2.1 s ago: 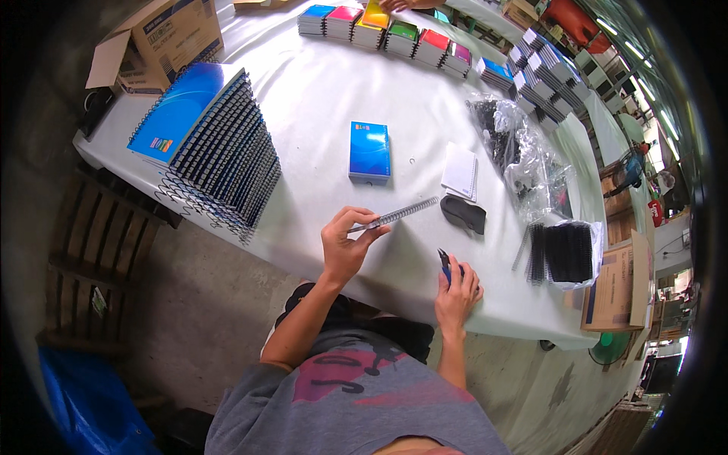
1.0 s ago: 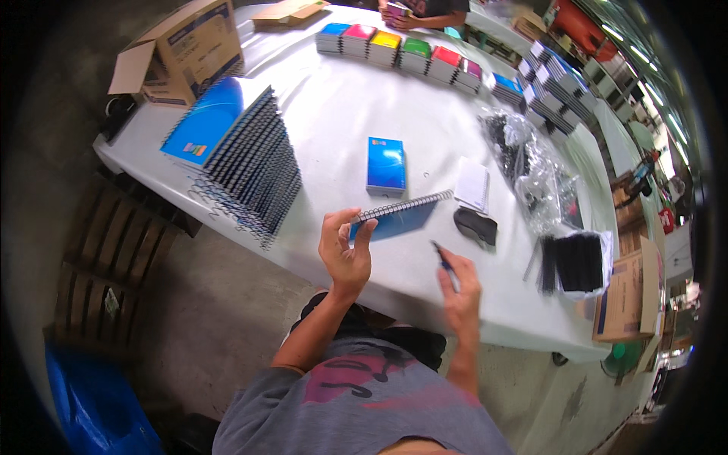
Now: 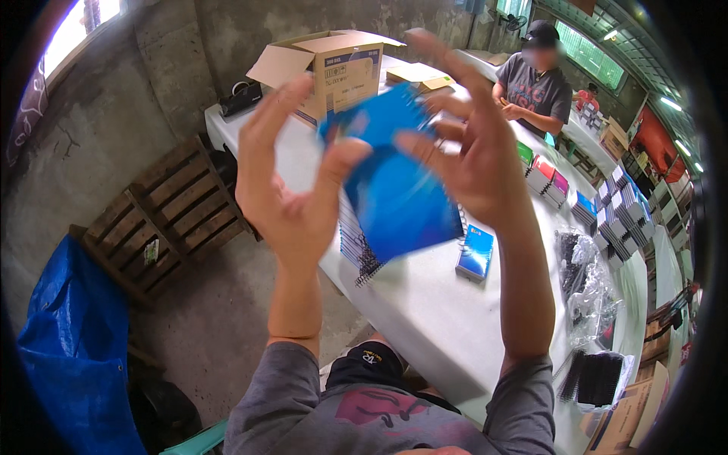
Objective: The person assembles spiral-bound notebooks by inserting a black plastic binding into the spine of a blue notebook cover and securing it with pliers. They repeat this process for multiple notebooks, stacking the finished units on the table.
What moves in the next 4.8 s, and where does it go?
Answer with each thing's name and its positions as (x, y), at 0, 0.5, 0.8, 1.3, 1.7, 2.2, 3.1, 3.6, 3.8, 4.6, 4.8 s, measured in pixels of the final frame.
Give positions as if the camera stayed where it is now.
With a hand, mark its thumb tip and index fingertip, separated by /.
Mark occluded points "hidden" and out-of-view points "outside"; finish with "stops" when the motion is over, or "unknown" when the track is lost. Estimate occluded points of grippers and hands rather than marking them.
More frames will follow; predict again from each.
blue spiral notebook: (395, 176) (387, 151) (381, 158) stops
blue notebook: (477, 250) (477, 250) (477, 250) (477, 250) (481, 248) (470, 323) (462, 315) stops
left hand: (347, 127)/(299, 82) (343, 165)/(340, 141) (342, 167)/(337, 143) (284, 171)/(279, 147) (318, 272)/(290, 230) (478, 341)/(482, 313) (479, 334)/(469, 314) (481, 338)/(471, 313) (479, 337)/(472, 314) (473, 337)/(469, 315) (472, 337)/(468, 315)
right hand: (396, 152)/(421, 51) (416, 135)/(426, 119) (408, 144)/(419, 137) (481, 179)/(496, 167) (472, 264)/(494, 260) (483, 340)/(492, 323) (506, 345)/(507, 334) (497, 337)/(492, 327) (492, 339)/(489, 326) (529, 327)/(529, 309) (518, 328)/(517, 319)

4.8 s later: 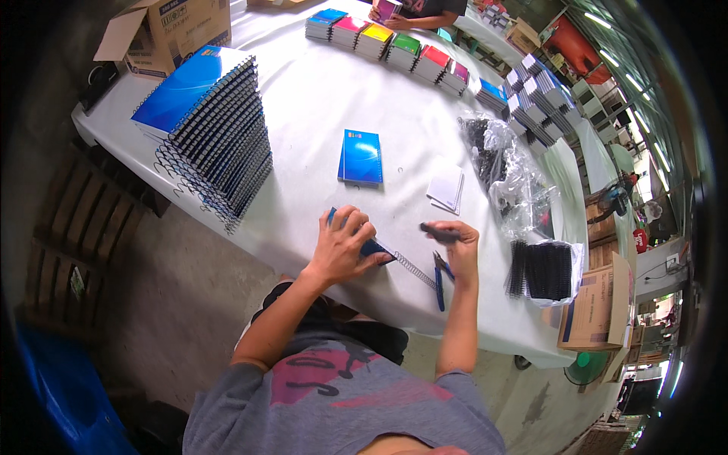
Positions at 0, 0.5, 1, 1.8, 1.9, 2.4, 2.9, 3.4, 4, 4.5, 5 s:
blue notebook: (363, 238) (365, 237) (365, 240) (368, 246) (368, 245) (368, 244) (370, 246) (371, 244) (371, 221) (378, 210) (375, 211)
blue-handled pliers: (441, 275) (441, 275) (441, 275) (441, 275) (441, 275) (441, 275) (441, 275) (441, 275) (414, 267) (396, 268) (426, 269)
black rubber pad: (440, 232) (411, 240) (403, 236) (391, 224) (397, 235) (388, 221) (375, 214) (465, 235) stops
black spiral binding coil: (415, 271) (416, 279) (407, 270) (400, 263) (398, 263) (383, 250) (380, 246) (384, 235) (385, 216) (394, 207) (385, 193)
left hand: (384, 259)/(370, 235) (384, 258)/(372, 236) (381, 257)/(369, 233) (375, 253)/(356, 219) (375, 254)/(356, 219) (375, 255)/(346, 204) (375, 256)/(344, 210) (358, 224)/(343, 204) (377, 225)/(336, 175) (369, 231)/(350, 198) (345, 208)/(299, 178)
right hand: (439, 236)/(434, 227) (415, 248)/(404, 240) (410, 242)/(399, 235) (399, 232)/(387, 221) (395, 233)/(384, 223) (389, 225)/(378, 216) (379, 220)/(367, 209) (464, 257)/(481, 236) (400, 278)/(416, 246) (384, 283)/(390, 250) (415, 281)/(430, 259)

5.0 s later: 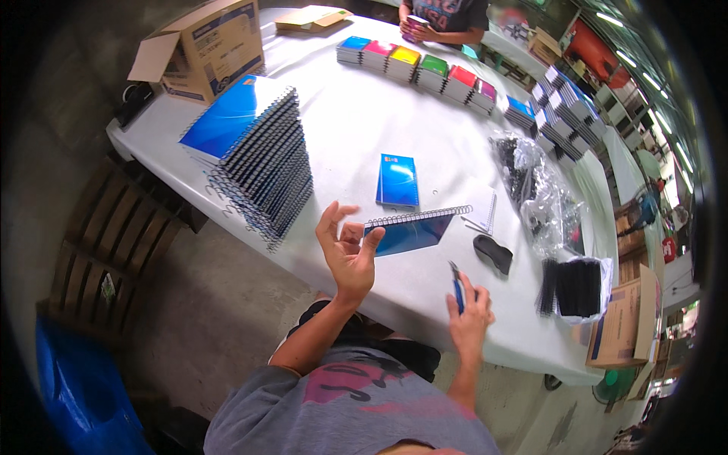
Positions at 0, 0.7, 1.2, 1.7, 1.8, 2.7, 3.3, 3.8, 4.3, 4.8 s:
blue notebook: (409, 233) (336, 119) (226, 116) (235, 112) stops
blue notebook: (398, 180) (398, 180) (398, 180) (398, 180) (403, 180) (411, 265) (409, 260) (403, 262) (402, 261) (409, 262)
blue-handled pliers: (458, 288) hidden hidden hidden (483, 301) stops
black spiral binding coil: (419, 216) (319, 70) (213, 98) (219, 96) (219, 96) hidden hidden hidden hidden hidden
black spiral binding coil: hidden hidden hidden hidden hidden hidden hidden (548, 272) (451, 280) (454, 285)
left hand: (382, 231)/(338, 203) (191, 199)/(153, 175) (186, 134)/(189, 116) (117, 218)/(117, 192) (113, 247)/(108, 219) (430, 279)/(414, 257) (429, 277)/(416, 259) (429, 277)/(416, 261) (430, 283)/(419, 263) (433, 289)/(424, 255)
right hand: (447, 300)/(463, 278) (385, 104)/(395, 72) (270, 82)/(273, 75) (398, 162)/(428, 141) (396, 182)/(429, 157) (537, 273)/(553, 266) (558, 269)/(559, 268) (550, 262)/(551, 251) (445, 282)/(446, 271) (442, 285)/(449, 264)

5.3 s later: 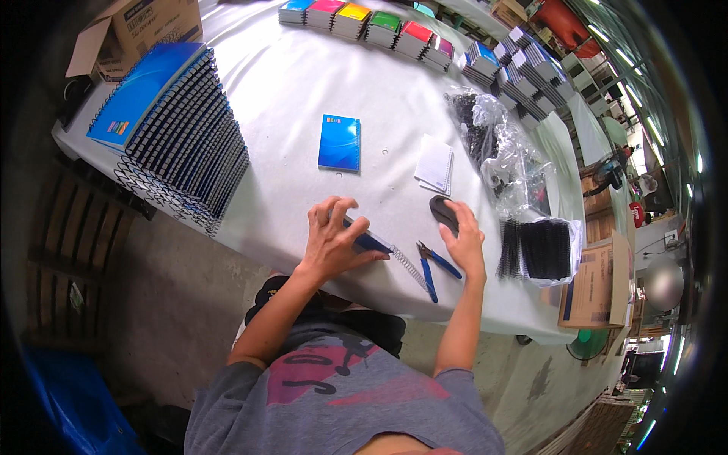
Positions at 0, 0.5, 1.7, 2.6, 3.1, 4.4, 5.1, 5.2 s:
blue notebook: (359, 234) (360, 235) (357, 232) (361, 237) (360, 238) (352, 202) (357, 218) (355, 221)
blue-handled pliers: (432, 266) (432, 266) (432, 266) (432, 266) (432, 266) (379, 258) (432, 260) (436, 266)
black rubber pad: (447, 214) (402, 242) (388, 228) (384, 217) (367, 204) (446, 217) stops
black spiral binding coil: (409, 267) (408, 273) (396, 259) (380, 243) (374, 241) (370, 197) stops
left hand: (381, 254)/(364, 228) (377, 254)/(361, 231) (370, 244)/(350, 215) (372, 251)/(337, 201) (370, 249)/(340, 203) (347, 223)/(348, 206) (297, 199)/(276, 168) (292, 208)/(269, 170)
right hand: (446, 225)/(445, 208) (413, 245)/(404, 236) (400, 228)/(387, 220) (381, 217)/(369, 207) (385, 211)/(380, 197) (367, 273)/(370, 240) (420, 264)/(435, 243) (411, 257)/(426, 228)

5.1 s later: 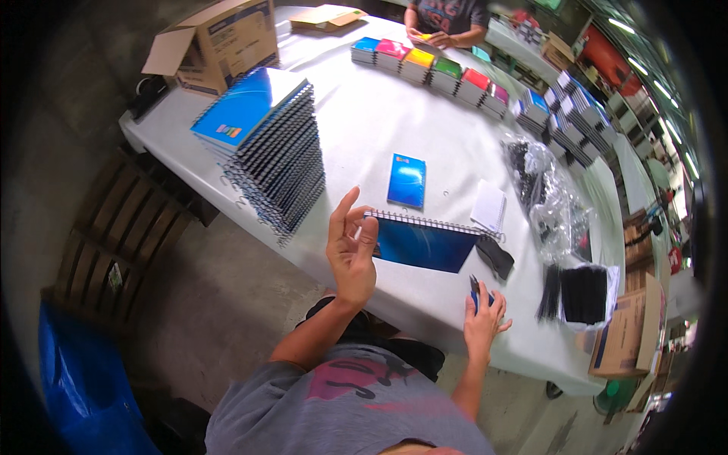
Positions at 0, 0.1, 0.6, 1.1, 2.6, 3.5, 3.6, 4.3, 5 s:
blue notebook: (422, 242) (421, 243) (436, 128) (229, 111) (251, 102) stops
blue notebook: (407, 181) (407, 181) (407, 181) (407, 181) (399, 181) (401, 245) (399, 254) stops
black spiral binding coil: (433, 224) (434, 221) (428, 136) hidden hidden hidden hidden hidden hidden
black spiral binding coil: hidden hidden hidden hidden hidden hidden hidden (565, 266) (445, 276)
left hand: (372, 222)/(356, 194) (369, 228)/(352, 194) (171, 199)/(148, 165) (217, 141)/(201, 112) (386, 212)/(376, 172) (423, 264)/(410, 250) (420, 270)/(407, 255) (425, 270)/(411, 254) (430, 272)/(419, 253)
right hand: (466, 298)/(482, 280) (460, 288)/(475, 264) (481, 80)/(474, 42) (228, 80)/(187, 51) (397, 193)/(413, 168) (551, 279)/(555, 274) (556, 278)/(559, 272) (566, 263)/(570, 248) (444, 277)/(438, 267)

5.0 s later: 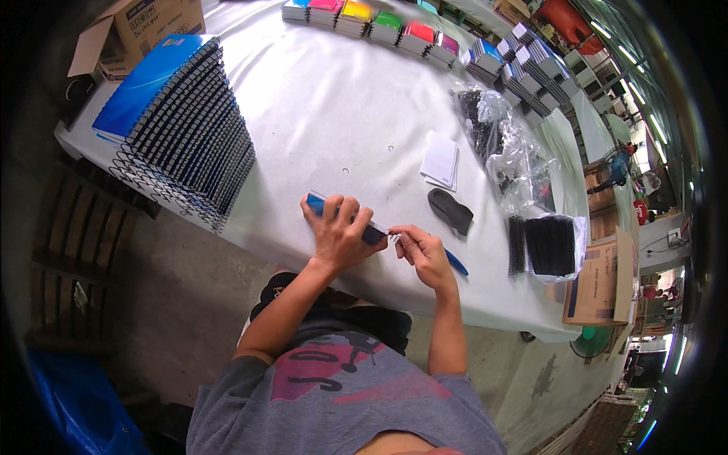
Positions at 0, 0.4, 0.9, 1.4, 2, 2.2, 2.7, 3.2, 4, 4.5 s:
blue notebook: (347, 221) (349, 222) (355, 227) (356, 229) (339, 231) (334, 232) (336, 226) (331, 227) (317, 220) (334, 221)
black rubber pad: (450, 210) (450, 210) (448, 200) (397, 236) (386, 225) (369, 217) (355, 213) (339, 208) (324, 195) (391, 187)
black spiral binding coil: (400, 240) (408, 243) (410, 260) (412, 259) (400, 261) (378, 252) (367, 247) (358, 242) (341, 232) (345, 216)
left hand: (383, 237)/(368, 218) (377, 243)/(364, 214) (376, 245)/(351, 225) (376, 245)/(352, 224) (366, 245)/(344, 222) (356, 241)/(336, 213) (347, 232)/(321, 203) (343, 232)/(318, 184) (325, 218)/(307, 186) (299, 195)/(305, 187)
right hand: (399, 242)/(391, 231) (397, 247)/(396, 223) (457, 218)/(453, 199) (402, 231)/(394, 223) (395, 230)/(385, 220) (382, 226)/(374, 214) (366, 221)/(360, 211) (353, 214)/(346, 204) (348, 197)/(344, 186) (418, 236)/(437, 208)

